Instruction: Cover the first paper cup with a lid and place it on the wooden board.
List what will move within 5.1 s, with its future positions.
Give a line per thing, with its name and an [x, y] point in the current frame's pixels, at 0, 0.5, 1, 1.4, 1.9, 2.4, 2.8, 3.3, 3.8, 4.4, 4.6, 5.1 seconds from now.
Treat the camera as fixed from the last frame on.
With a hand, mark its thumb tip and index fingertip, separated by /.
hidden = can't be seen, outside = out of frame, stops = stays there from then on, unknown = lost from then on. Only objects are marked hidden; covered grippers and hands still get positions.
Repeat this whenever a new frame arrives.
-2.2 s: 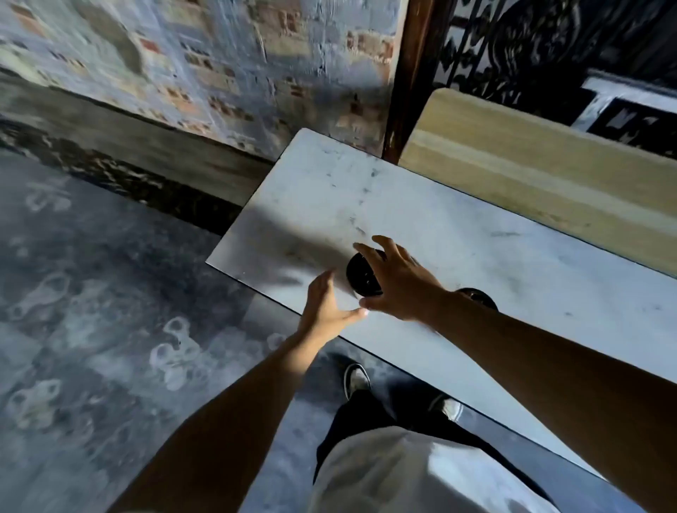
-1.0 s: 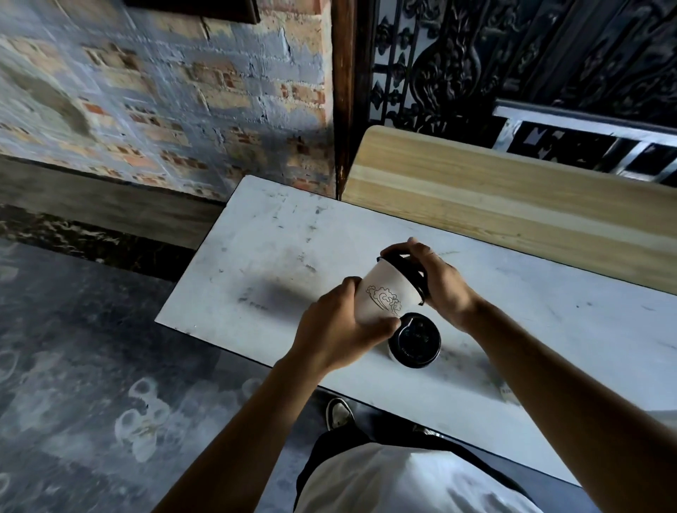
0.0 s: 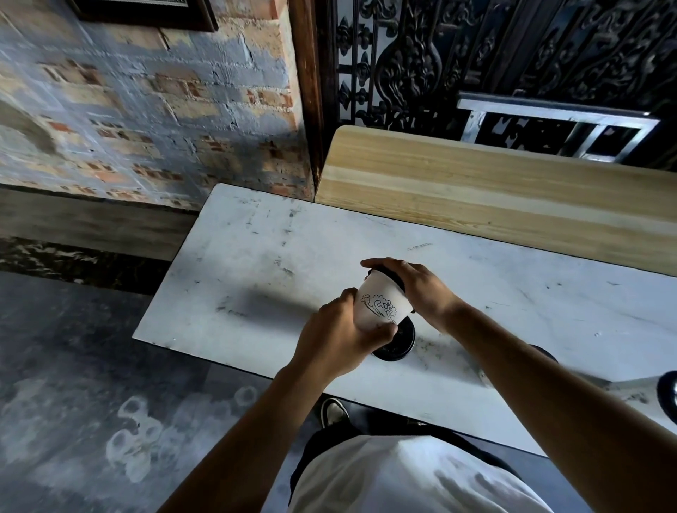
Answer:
white paper cup with black lid: [379, 305] [370, 298] [375, 296] [387, 295] [387, 294] [390, 296] [391, 293] [389, 294] [388, 286] [387, 289] [386, 286] [378, 285]
left hand: [393, 324]/[362, 310] [380, 294]/[359, 293] [353, 286]/[374, 294] [375, 290]/[368, 259] [363, 292]/[374, 266] [368, 286]/[367, 276] [359, 294]/[365, 273] [358, 290]/[359, 285] [355, 296]/[354, 275] [360, 294]/[358, 268] [363, 291]/[356, 268] [346, 293]/[351, 272]
right hand: [391, 264]/[363, 266] [394, 238]/[365, 245] [399, 278]/[384, 248] [408, 282]/[390, 259] [399, 274]/[393, 249] [417, 271]/[398, 246] [409, 278]/[397, 257] [408, 294]/[398, 255] [407, 281]/[401, 248] [417, 277]/[404, 242] [411, 290]/[403, 241] [401, 278]/[383, 270]

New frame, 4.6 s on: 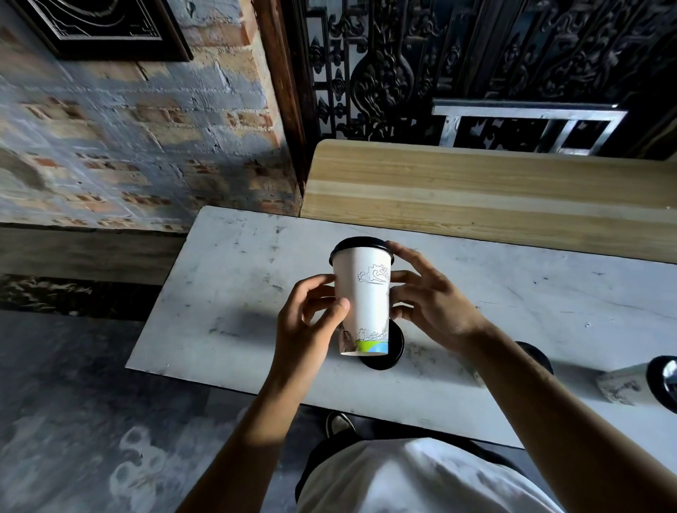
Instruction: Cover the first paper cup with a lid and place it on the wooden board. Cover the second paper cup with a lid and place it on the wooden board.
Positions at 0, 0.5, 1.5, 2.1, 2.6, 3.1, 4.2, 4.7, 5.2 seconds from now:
white paper cup with black lid: [363, 296] [356, 296] [260, 312] [296, 230] [320, 171] stops
white paper cup with black lid: [388, 352] [388, 352] [388, 352] [388, 352] [388, 352] [388, 352] [388, 352] [381, 351] [432, 362]
left hand: [343, 303]/[335, 281] [329, 306]/[333, 284] [263, 337]/[256, 313] [296, 254]/[290, 234] [314, 196]/[308, 176] [316, 193]/[309, 173] [316, 302]/[333, 282] [384, 374]/[383, 348] [448, 402]/[423, 349]
right hand: [393, 298]/[381, 250] [381, 286]/[364, 280] [277, 336]/[283, 302] [301, 254]/[313, 224] [327, 194]/[331, 182] [330, 187]/[331, 177] [364, 269]/[370, 249] [392, 384]/[381, 325] [464, 359]/[438, 311]

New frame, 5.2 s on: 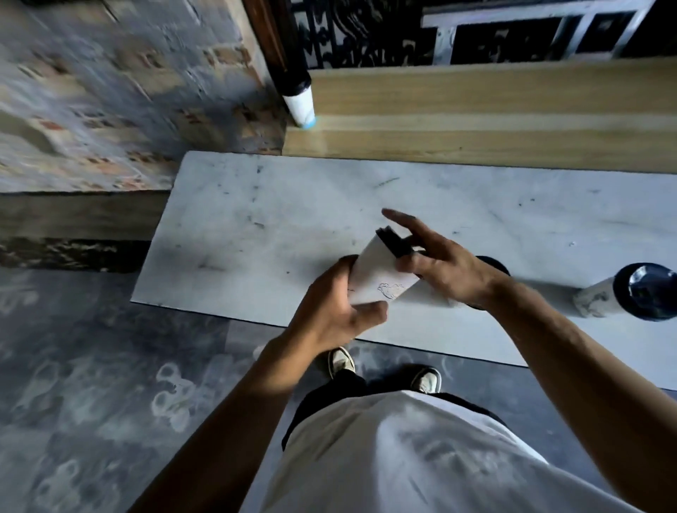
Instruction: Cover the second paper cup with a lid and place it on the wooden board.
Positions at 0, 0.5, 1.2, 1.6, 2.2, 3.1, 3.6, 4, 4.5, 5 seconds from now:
white paper cup with black lid: [379, 273] [384, 271] [349, 255] [351, 245] [352, 245] [356, 248] [350, 242] [349, 237] [343, 238] [333, 229]
left hand: [384, 304]/[369, 261] [395, 301]/[372, 267] [341, 229]/[363, 252] [337, 222]/[365, 239] [324, 225]/[344, 206] [323, 247]/[344, 229] [335, 242]/[331, 235] [328, 244]/[329, 225] [325, 244]/[331, 220] [323, 244]/[316, 224]
right hand: [397, 262]/[380, 222] [401, 226]/[374, 232] [397, 225]/[374, 214] [378, 234]/[359, 223] [369, 229]/[373, 215] [375, 245]/[385, 216] [379, 252]/[387, 204] [359, 247]/[364, 219] [365, 255]/[371, 218] [355, 250]/[363, 208]

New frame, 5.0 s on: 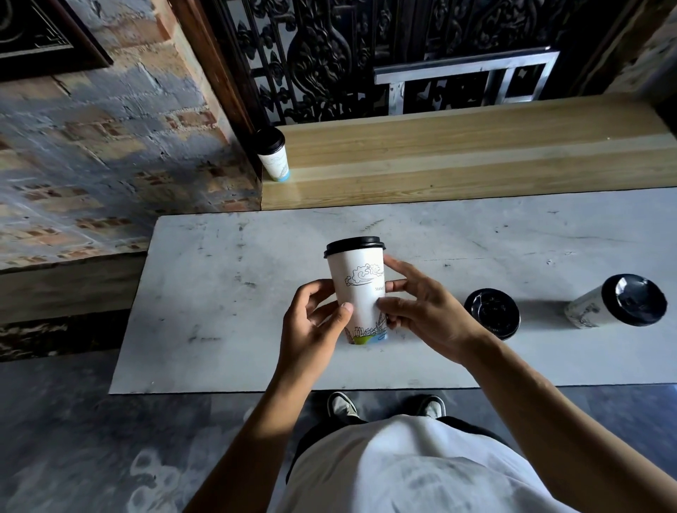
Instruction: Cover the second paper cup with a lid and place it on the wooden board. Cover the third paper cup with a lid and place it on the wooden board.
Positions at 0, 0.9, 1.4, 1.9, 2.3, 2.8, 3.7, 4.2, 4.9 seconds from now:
white paper cup with black lid: [360, 290] [348, 181] [356, 150] stops
white paper cup with black lid: [489, 314] [489, 314] [489, 314] [489, 314] [489, 314] [489, 314] [513, 310] [546, 297] [546, 298]
left hand: [347, 304]/[334, 284] [344, 209]/[338, 187] [351, 179]/[341, 156] [347, 179]/[335, 155] [342, 188]/[329, 165] [388, 258]/[397, 242] [519, 342]/[497, 315] [581, 299]/[523, 276] [581, 310]/[524, 281]
right hand: [378, 305]/[376, 260] [360, 212]/[356, 192] [358, 175]/[361, 162] [358, 174]/[357, 163] [369, 180]/[371, 156] [427, 218]/[435, 202] [519, 323]/[517, 272] [565, 220]/[534, 268] [542, 243]/[515, 253]

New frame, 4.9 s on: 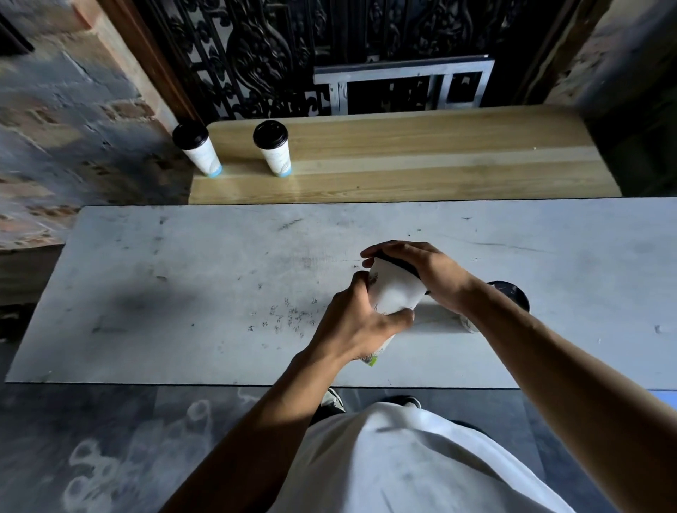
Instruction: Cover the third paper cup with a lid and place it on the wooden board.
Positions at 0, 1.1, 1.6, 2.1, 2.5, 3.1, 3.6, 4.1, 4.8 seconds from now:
white paper cup with black lid: [390, 299] [380, 282] [377, 276] [383, 273] [388, 272] [381, 268] [379, 271] [377, 264] [370, 259]
left hand: [411, 312]/[379, 282] [348, 256]/[342, 244] [376, 265]/[357, 246] [354, 261]/[361, 244] [355, 265]/[370, 245] [347, 267]/[360, 239] [337, 282]/[360, 242] [362, 269]/[353, 245] [338, 269]/[343, 245]
right hand: [388, 246]/[366, 255] [395, 269]/[395, 241] [405, 264]/[399, 232] [404, 258]/[383, 262] [414, 274]/[403, 243] [407, 265]/[408, 240] [401, 274]/[395, 245] [402, 272]/[397, 233] [390, 265]/[374, 250]

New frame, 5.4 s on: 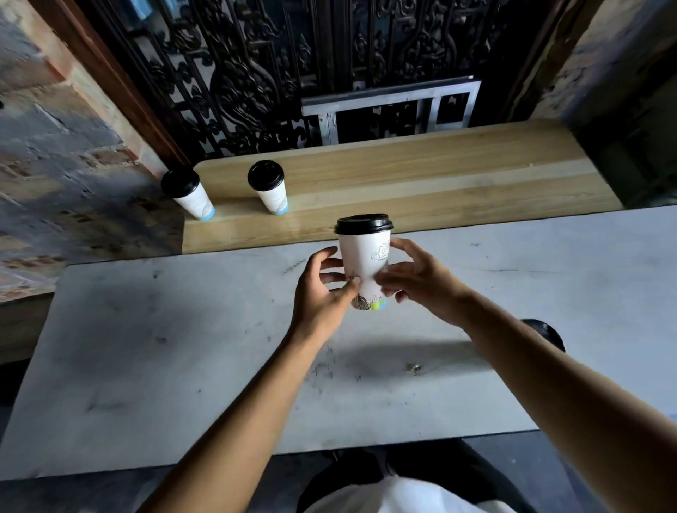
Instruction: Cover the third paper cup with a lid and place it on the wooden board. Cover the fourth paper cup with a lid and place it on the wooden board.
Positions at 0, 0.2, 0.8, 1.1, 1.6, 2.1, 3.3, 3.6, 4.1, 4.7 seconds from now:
white paper cup with black lid: [365, 261] [364, 213] [358, 168] [357, 171] stops
white paper cup with black lid: [537, 338] [537, 338] [537, 338] [537, 338] [537, 338] [537, 338] [616, 326] [623, 318] [600, 317] [602, 314]
left hand: [359, 274]/[339, 249] [357, 229]/[350, 212] [352, 195]/[342, 177] [351, 199]/[343, 182] [358, 216]/[346, 204] [424, 307]/[425, 283] [630, 342]/[587, 317] [660, 339]/[578, 311] [629, 341]/[567, 317] [646, 309]/[580, 306]
right hand: [377, 275]/[379, 244] [375, 228]/[369, 214] [365, 189]/[366, 172] [364, 194]/[365, 178] [382, 215]/[392, 184] [491, 288]/[496, 258] [628, 305]/[594, 288] [622, 270]/[584, 268] [594, 267]/[558, 272] [609, 251]/[562, 253]

